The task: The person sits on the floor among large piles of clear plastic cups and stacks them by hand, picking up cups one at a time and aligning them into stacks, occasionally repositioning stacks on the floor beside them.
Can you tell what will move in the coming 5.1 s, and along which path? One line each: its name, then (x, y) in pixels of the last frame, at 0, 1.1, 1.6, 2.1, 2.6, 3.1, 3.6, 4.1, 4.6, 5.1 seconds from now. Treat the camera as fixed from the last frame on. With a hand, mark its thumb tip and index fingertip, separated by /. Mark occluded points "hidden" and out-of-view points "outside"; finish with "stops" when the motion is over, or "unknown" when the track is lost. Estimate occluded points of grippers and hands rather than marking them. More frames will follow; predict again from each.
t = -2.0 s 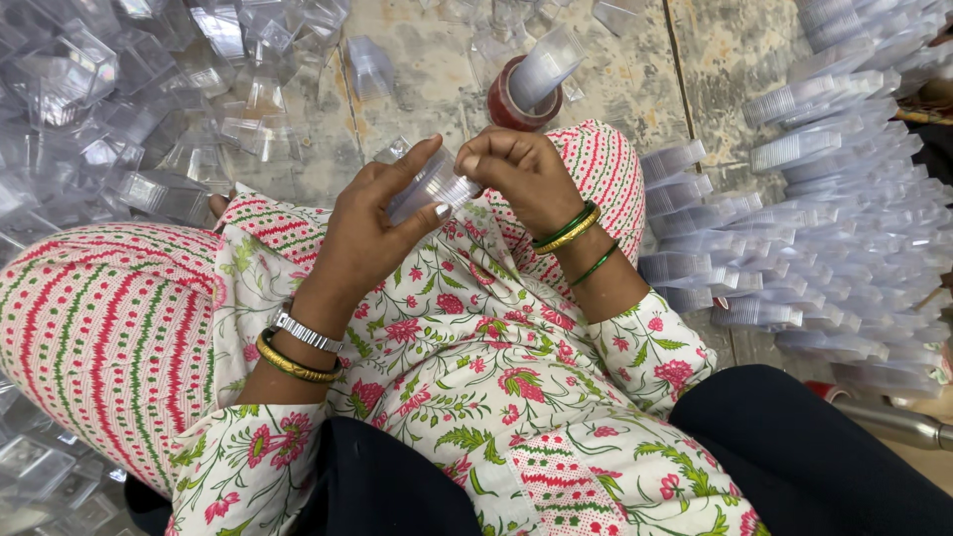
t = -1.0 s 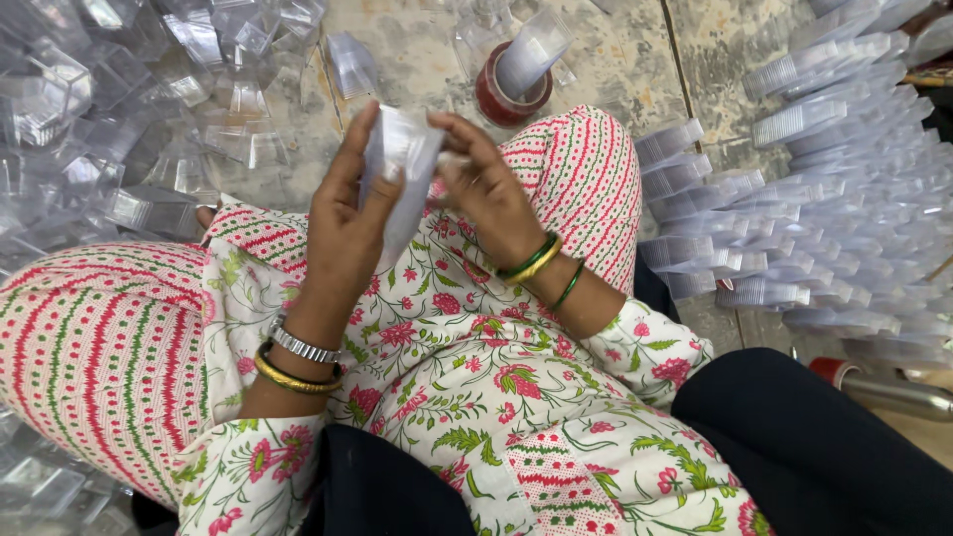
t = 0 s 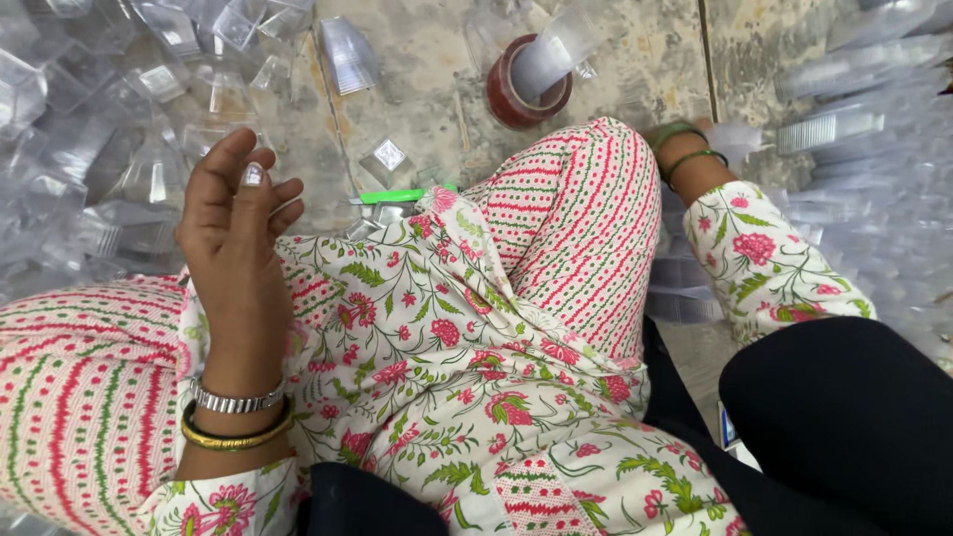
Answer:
stack of clear plastic cups: (552, 55) (514, 41) (340, 163) hidden hidden hidden hidden hidden hidden hidden
stack of clear plastic cups: (348, 54) (348, 54) (348, 54) (348, 54) (348, 54) (348, 54) (355, 72) (360, 88) (336, 113) (311, 111)
left hand: (259, 173)/(251, 134) (321, 172)/(317, 146) (366, 235)/(271, 155) unknown
right hand: (649, 173)/(645, 147) (501, 91)/(529, 27) (394, 203)/(379, 94) (247, 236)/(183, 136) (342, 162)/(326, 131) (334, 184)/(301, 159) (317, 85)/(286, 33) (399, 107)/(382, 70) (383, 97)/(367, 99) (366, 108)/(361, 111)

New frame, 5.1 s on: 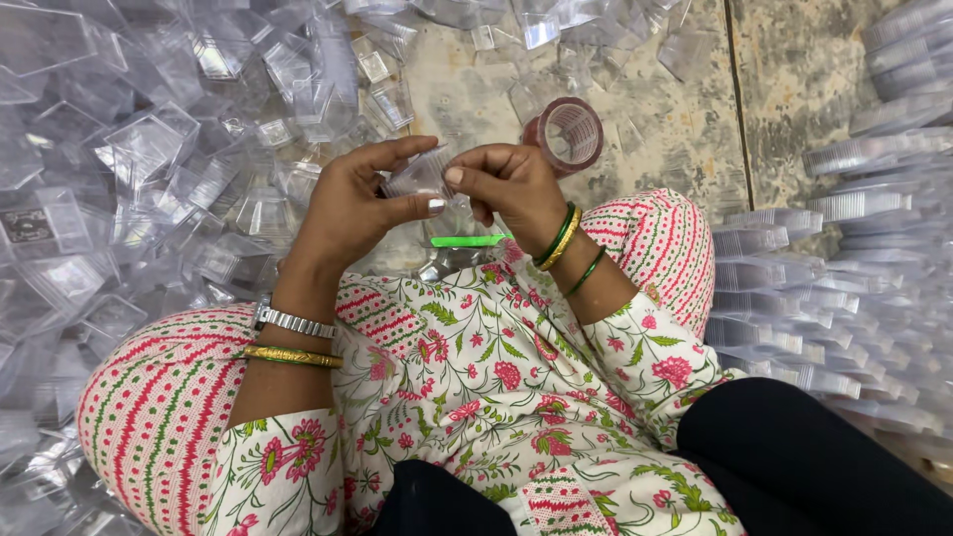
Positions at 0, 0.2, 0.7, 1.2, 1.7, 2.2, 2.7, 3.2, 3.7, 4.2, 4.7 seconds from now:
stack of clear plastic cups: (421, 174) (424, 175) (345, 131) (320, 116) (391, 177) (304, 119) (304, 116) (318, 118) (324, 127) (279, 128) (292, 133)
clear plastic cup: hidden hidden (413, 203) (401, 191) (388, 172) hidden hidden hidden hidden hidden hidden
clear plastic cup: hidden hidden hidden hidden hidden (393, 174) (393, 174) (434, 113) hidden hidden hidden
left hand: (436, 208)/(435, 144) (433, 207)/(433, 146) (364, 122)/(324, 98) (341, 101)/(324, 112) (420, 193)/(390, 145) (329, 95)/(317, 116) (325, 100)/(307, 119) (327, 108)/(314, 126) (338, 131)/(322, 144) (262, 86)/(256, 94) (256, 84)/(259, 101)
right hand: (461, 171)/(453, 172) (463, 166)/(457, 171) (491, 160)/(483, 149) (439, 177)/(444, 172) (418, 145)/(409, 155) (465, 139)/(472, 125) (454, 190)/(453, 184) (437, 107)/(453, 102) (427, 76)/(441, 62) (336, 106)/(318, 69) (491, 127)/(482, 105)

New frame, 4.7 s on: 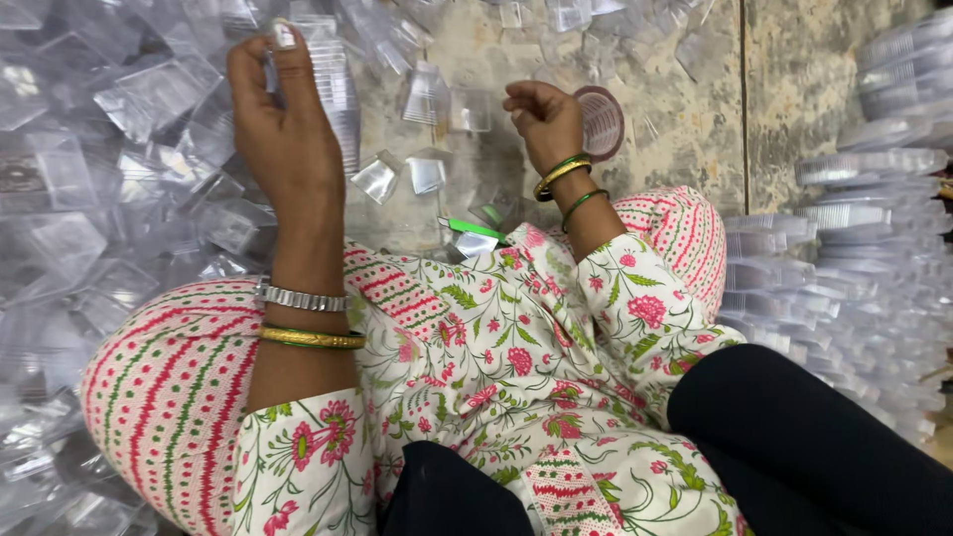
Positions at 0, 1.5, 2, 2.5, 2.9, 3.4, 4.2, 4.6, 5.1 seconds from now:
stack of clear plastic cups: (328, 97) (337, 104) (337, 86) (349, 102) (338, 124) (342, 129) (354, 124) (353, 121) (403, 151)
clear plastic cup: (375, 179) (375, 179) (375, 180) (492, 125) (581, 110) (596, 118) hidden hidden hidden
clear plastic cup: hidden hidden hidden hidden hidden (507, 104) (507, 104) (459, 152) (433, 103)
left hand: (288, 38)/(285, 57) (307, 38)/(297, 55) (299, 29)/(288, 36) (320, 45)/(311, 66) (316, 65)/(311, 89) (317, 60)/(311, 88) (329, 60)/(316, 86) (331, 51)/(318, 73) (424, 132)/(400, 113)
right hand: (509, 110)/(502, 85) (520, 109)/(527, 93) (416, 197)/(409, 178) (507, 113)/(491, 104) (586, 102)/(592, 82) (614, 89)/(622, 83) (516, 117)/(523, 110) (470, 156)/(476, 143) (474, 133)/(456, 122)

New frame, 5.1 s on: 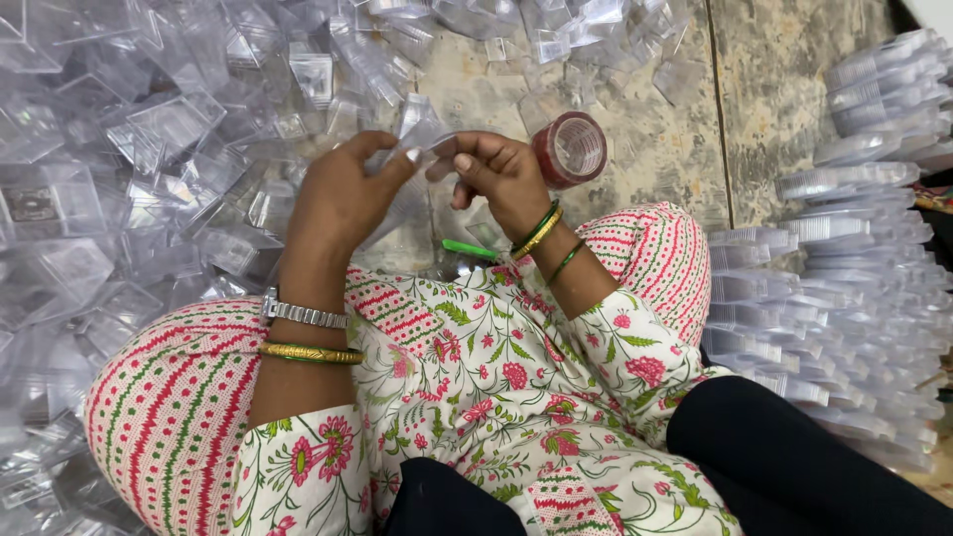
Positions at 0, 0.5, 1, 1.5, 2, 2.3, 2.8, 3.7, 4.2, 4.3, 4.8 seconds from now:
stack of clear plastic cups: (395, 176) (379, 152) (351, 137) (349, 139) (399, 203) (405, 224) (414, 220) (401, 217) stops
short stack of clear cups: (416, 124) (416, 124) (417, 122) (455, 136) (466, 137) (467, 152) (476, 149) (461, 144) stops
left hand: (414, 158)/(391, 141) (372, 112)/(353, 96) (318, 78)/(299, 79) (314, 82)/(305, 88) (412, 154)/(396, 144) (433, 181)/(414, 158) (439, 174)/(441, 163) (417, 169)/(413, 155) stops
right hand: (461, 158)/(444, 148) (506, 132)/(505, 116) (440, 142)/(439, 136) (476, 137)/(470, 123) (489, 134)/(485, 125) (487, 142)/(478, 133) (543, 119)/(536, 109) (601, 117)/(604, 123) (572, 108)/(571, 116) (564, 105)/(571, 110) (609, 120)/(612, 127)

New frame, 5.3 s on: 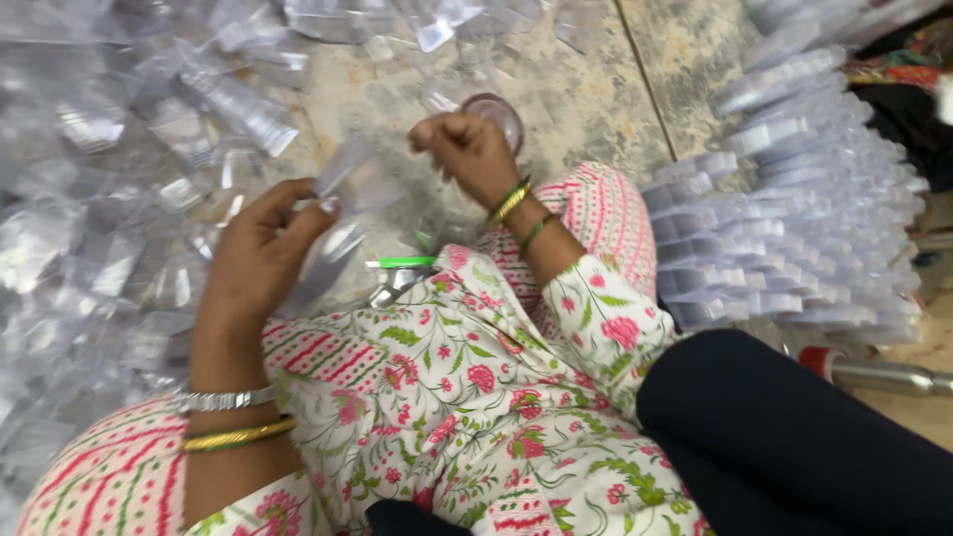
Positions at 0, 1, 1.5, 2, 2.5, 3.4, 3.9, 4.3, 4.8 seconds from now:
stack of clear plastic cups: (325, 261) (151, 191) (161, 187) (181, 182) (186, 184) (306, 198) (286, 191) (278, 194) (347, 214)
clear plastic cup: hidden hidden (311, 197) (311, 197) (311, 197) (327, 138) hidden hidden hidden
left hand: (328, 209)/(322, 198) (74, 161)/(25, 135) (68, 161)/(37, 136) (96, 153)/(67, 133) (103, 147)/(77, 125) (302, 184)/(260, 151) (213, 149)/(258, 136) (147, 142)/(267, 128) (246, 157)/(335, 167)
right hand: (429, 125)/(423, 126) (414, 124)/(411, 100) (312, 141)/(289, 124) (333, 145)/(345, 161) (380, 158)/(384, 167) (354, 152)/(336, 134) (348, 149)/(333, 134) (373, 159)/(365, 144) (378, 137)/(363, 142)

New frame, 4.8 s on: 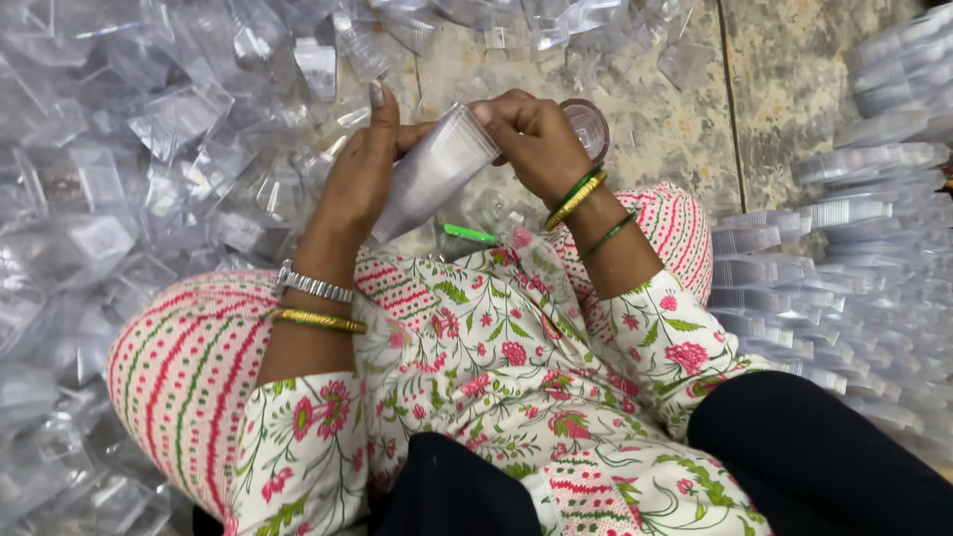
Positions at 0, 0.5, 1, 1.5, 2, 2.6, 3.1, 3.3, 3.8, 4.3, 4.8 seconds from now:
stack of clear plastic cups: (435, 171) (455, 205) (458, 235) (465, 242) (462, 264) (462, 268) (441, 243) (441, 235) (443, 223) (439, 203) (430, 201)
left hand: (377, 90)/(435, 128) (350, 130)/(424, 142) (375, 161)/(444, 203) (440, 199)/(455, 226) (464, 220)/(462, 255) (462, 224)/(454, 254) (425, 199)/(435, 228) (422, 187)/(420, 224) (419, 161)/(428, 214) (350, 144)/(399, 145) (331, 149)/(449, 185)
right hand: (483, 109)/(466, 112) (513, 218)/(504, 143) (519, 239)/(501, 169) (521, 257)/(503, 177) (521, 277)/(494, 206) (528, 273)/(506, 210) (601, 117)/(613, 105) (572, 119)/(608, 95) (485, 173)/(469, 151) (485, 159)/(480, 149) (461, 127)/(474, 151)

